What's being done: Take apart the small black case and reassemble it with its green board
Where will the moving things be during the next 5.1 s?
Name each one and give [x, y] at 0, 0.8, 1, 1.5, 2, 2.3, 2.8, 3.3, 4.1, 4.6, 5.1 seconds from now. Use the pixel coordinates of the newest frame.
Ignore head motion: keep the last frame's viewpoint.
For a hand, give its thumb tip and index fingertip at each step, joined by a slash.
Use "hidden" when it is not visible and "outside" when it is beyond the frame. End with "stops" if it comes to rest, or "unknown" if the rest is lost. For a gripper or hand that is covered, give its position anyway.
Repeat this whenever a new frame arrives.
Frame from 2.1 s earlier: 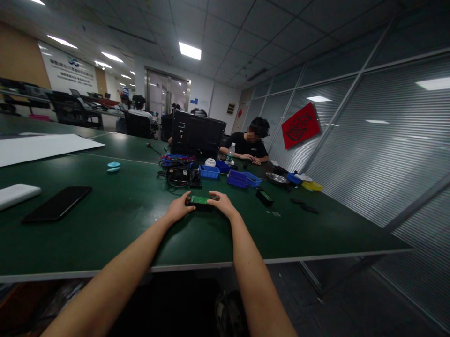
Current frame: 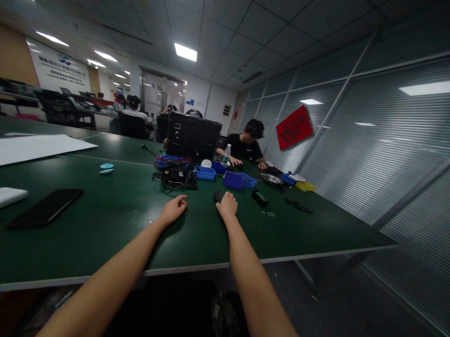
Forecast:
small black case: [219, 197] [198, 202] [189, 197] [192, 200] [188, 197] [174, 194] [120, 190] [115, 190] [196, 198] [224, 196] [230, 196]
left hand: [184, 206]/[187, 197] [188, 201]/[186, 196] [191, 202]/[184, 191] [193, 209]/[187, 193] [186, 207]/[188, 194] [173, 203]/[173, 191] [123, 199]/[117, 188] [121, 196]/[114, 191] [189, 200]/[186, 193] [185, 199]/[182, 194] [187, 201]/[187, 200]
right hand: [219, 202]/[225, 195] [208, 196]/[206, 199] [205, 200]/[204, 202] [204, 199]/[202, 201] [203, 202]/[201, 203] [205, 202]/[203, 203] [205, 202]/[203, 202] [205, 203]/[203, 203] [195, 204]/[202, 193] [223, 200]/[229, 198] [230, 200]/[238, 198]

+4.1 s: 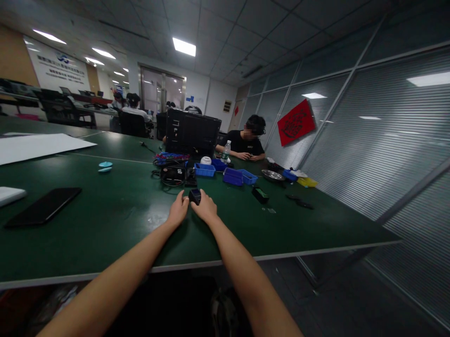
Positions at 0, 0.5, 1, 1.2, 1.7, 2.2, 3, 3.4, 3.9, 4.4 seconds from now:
small black case: [195, 197] [223, 193] [230, 194] [244, 185] [201, 203] [202, 211] stops
green circuit board: hidden hidden hidden [230, 195] [230, 195] [230, 196] [222, 195] [218, 196] [213, 190] [200, 199]
left hand: [187, 199]/[184, 191] [183, 198]/[180, 193] [186, 199]/[186, 198] [186, 200]/[186, 199] [193, 211]/[195, 192] [197, 217]/[198, 204] [197, 215]/[196, 197] [197, 214]/[195, 196] [194, 212]/[192, 193] [194, 211]/[189, 191]
right hand: [193, 202]/[201, 191] [222, 198]/[228, 196] [229, 197]/[238, 195] [238, 189]/[247, 190] [208, 198]/[207, 201] [235, 191]/[232, 193] [225, 196]/[228, 194] [219, 201]/[223, 194] [218, 194]/[219, 189] [207, 204]/[206, 196]

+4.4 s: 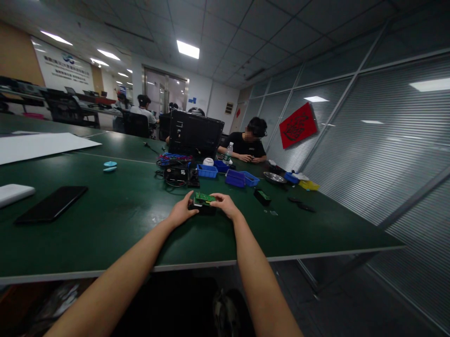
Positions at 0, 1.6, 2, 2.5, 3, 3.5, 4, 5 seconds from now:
small black case: [202, 209] hidden [212, 197] [203, 197] [200, 202] [190, 197] [181, 196] [102, 186]
left hand: [197, 211]/[193, 191] [195, 208]/[192, 192] [194, 208]/[193, 193] [192, 206]/[190, 191] [188, 199]/[184, 190] [193, 204]/[187, 188] [182, 203]/[177, 188] [111, 188]/[86, 181]

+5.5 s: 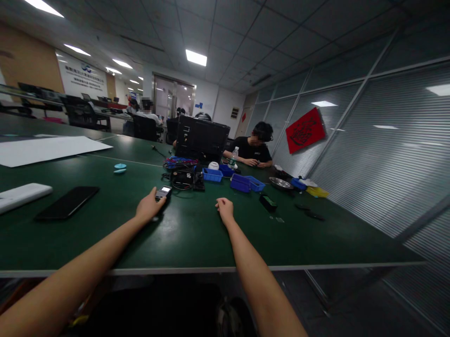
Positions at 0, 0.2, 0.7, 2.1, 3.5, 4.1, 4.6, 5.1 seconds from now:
small black case: [162, 194] [187, 197] [204, 201] [240, 198] [216, 195] [212, 203] [216, 206] [216, 206]
left hand: [166, 197]/[155, 188] [191, 203]/[185, 194] stops
right hand: [219, 200]/[216, 201] [219, 200]/[216, 201] [201, 207]/[208, 194] [240, 204]/[246, 201] [226, 195]/[223, 199] [213, 204]/[216, 201] [229, 200]/[233, 198] [233, 201]/[237, 201]

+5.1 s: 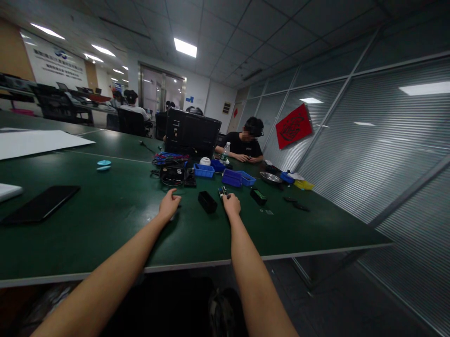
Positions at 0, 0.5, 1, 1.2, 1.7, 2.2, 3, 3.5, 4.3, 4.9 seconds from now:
small black case: [207, 201] [207, 201] [207, 201] [207, 201] [207, 201] [198, 205] stops
green circuit board: [224, 193] [229, 194] [235, 194] [236, 194] [217, 196] [208, 198] [201, 196] [198, 200] stops
left hand: [180, 197]/[176, 189] [180, 198]/[176, 190] [179, 198]/[177, 189] [179, 198]/[176, 189] [180, 198]/[177, 190] [193, 208]/[189, 190] [192, 209]/[190, 192] [191, 209]/[190, 192] [191, 209]/[191, 195] [191, 208]/[191, 197]
right hand: [224, 195]/[228, 196] [228, 197]/[231, 194] [239, 195]/[245, 196] [235, 196]/[243, 196] [221, 200]/[222, 193] [213, 203]/[212, 195] [207, 202]/[207, 194] stops

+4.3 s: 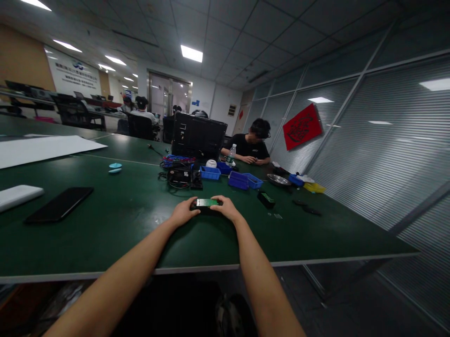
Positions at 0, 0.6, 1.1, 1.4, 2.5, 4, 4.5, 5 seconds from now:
small black case: [205, 207] [205, 208] [225, 200] [225, 200] [226, 198] [195, 199] [187, 197] [153, 192]
green circuit board: [206, 202] [205, 203] [225, 196] [227, 196] hidden hidden hidden hidden
left hand: [199, 211]/[198, 198] [199, 211]/[198, 199] [196, 208]/[196, 199] [197, 208]/[196, 199] [197, 208]/[197, 201] [201, 208]/[193, 189] [189, 205]/[186, 193] [157, 198]/[149, 190]
right hand: [211, 207]/[211, 199] [212, 207]/[211, 198] [227, 197]/[229, 198] [227, 198]/[230, 199] [228, 201]/[229, 195] [202, 204]/[198, 200] [213, 202]/[210, 200] [214, 202]/[211, 201]

